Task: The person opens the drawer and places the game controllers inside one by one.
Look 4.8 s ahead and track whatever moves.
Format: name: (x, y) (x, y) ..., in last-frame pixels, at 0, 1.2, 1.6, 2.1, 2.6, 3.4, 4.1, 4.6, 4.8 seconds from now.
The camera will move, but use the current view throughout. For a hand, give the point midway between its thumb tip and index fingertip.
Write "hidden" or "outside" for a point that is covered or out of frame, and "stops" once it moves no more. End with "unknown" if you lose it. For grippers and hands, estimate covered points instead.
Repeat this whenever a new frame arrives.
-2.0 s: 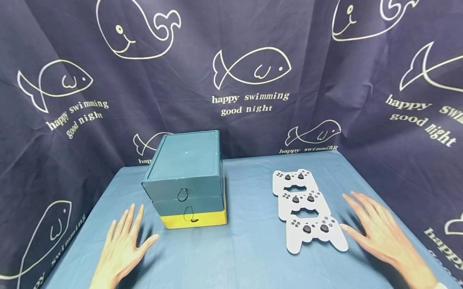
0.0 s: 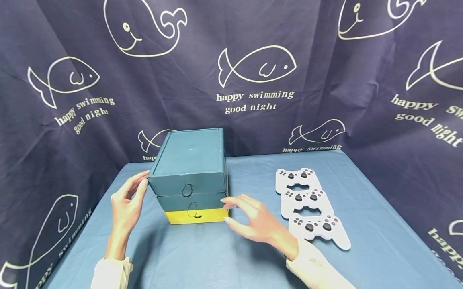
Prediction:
teal plastic drawer with loop pull: (187, 185) (186, 184) (186, 183) (186, 187) (185, 193) (183, 200) (182, 210) (180, 215) (180, 216)
right hand: (227, 211) (186, 196) (184, 197) (184, 202) (183, 209) (179, 224) (176, 240) (175, 248) (175, 252)

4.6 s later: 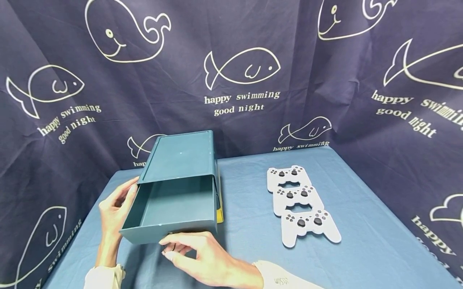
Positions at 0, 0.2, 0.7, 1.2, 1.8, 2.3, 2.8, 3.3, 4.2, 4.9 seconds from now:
right hand: (168, 252) (167, 256) (168, 260) (168, 265) (175, 270) (214, 259) (274, 194) (312, 179) (315, 172) (308, 173)

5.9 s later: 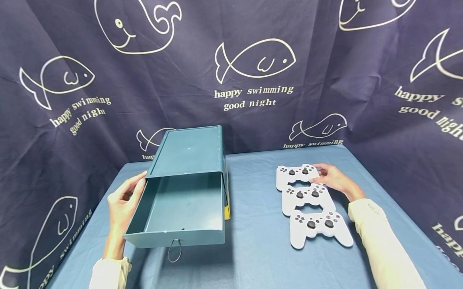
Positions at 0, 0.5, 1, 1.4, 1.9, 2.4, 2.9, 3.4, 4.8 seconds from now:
white game controller: (298, 173) (298, 171) (298, 169) (301, 168) (302, 166) (292, 164) (280, 166) (270, 164) (209, 188)
right hand: (316, 174) (317, 173) (318, 170) (322, 170) (323, 168) (314, 166) (304, 167) (296, 163) (239, 186)

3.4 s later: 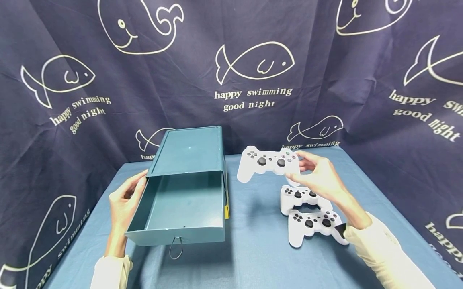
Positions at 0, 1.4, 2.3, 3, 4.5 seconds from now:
white game controller: (271, 162) (212, 184) (188, 186) (182, 192) (181, 209)
right hand: (295, 163) (239, 184) (216, 184) (208, 189) (202, 193)

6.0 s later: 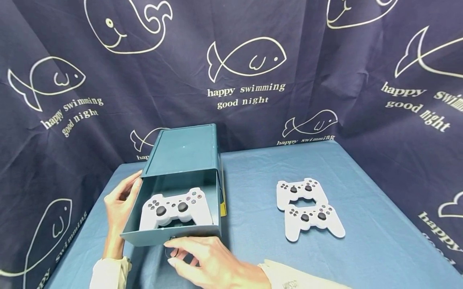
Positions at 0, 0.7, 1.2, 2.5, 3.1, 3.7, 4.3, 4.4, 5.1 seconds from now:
teal plastic drawer with loop pull: (172, 233) (172, 230) (174, 222) (179, 188) (180, 182) stops
right hand: (171, 256) (171, 252) (173, 242) (180, 202) (181, 194) (182, 195) (194, 203) (196, 206) (189, 212)

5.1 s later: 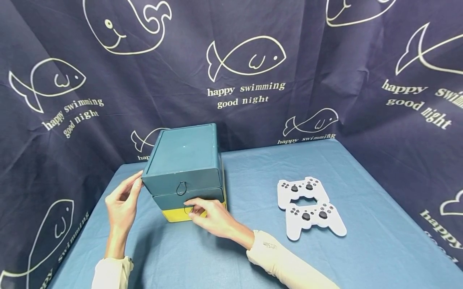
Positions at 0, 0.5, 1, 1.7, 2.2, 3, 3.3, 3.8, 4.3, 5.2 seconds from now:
teal plastic drawer with loop pull: (185, 198) (187, 198) (187, 197) (188, 200) (187, 206) (186, 217) (185, 222) (183, 230) stops
right hand: (190, 211) (187, 212) (187, 213) (186, 215) (184, 222) (181, 243) (179, 251) (178, 263) (178, 271) (187, 278)

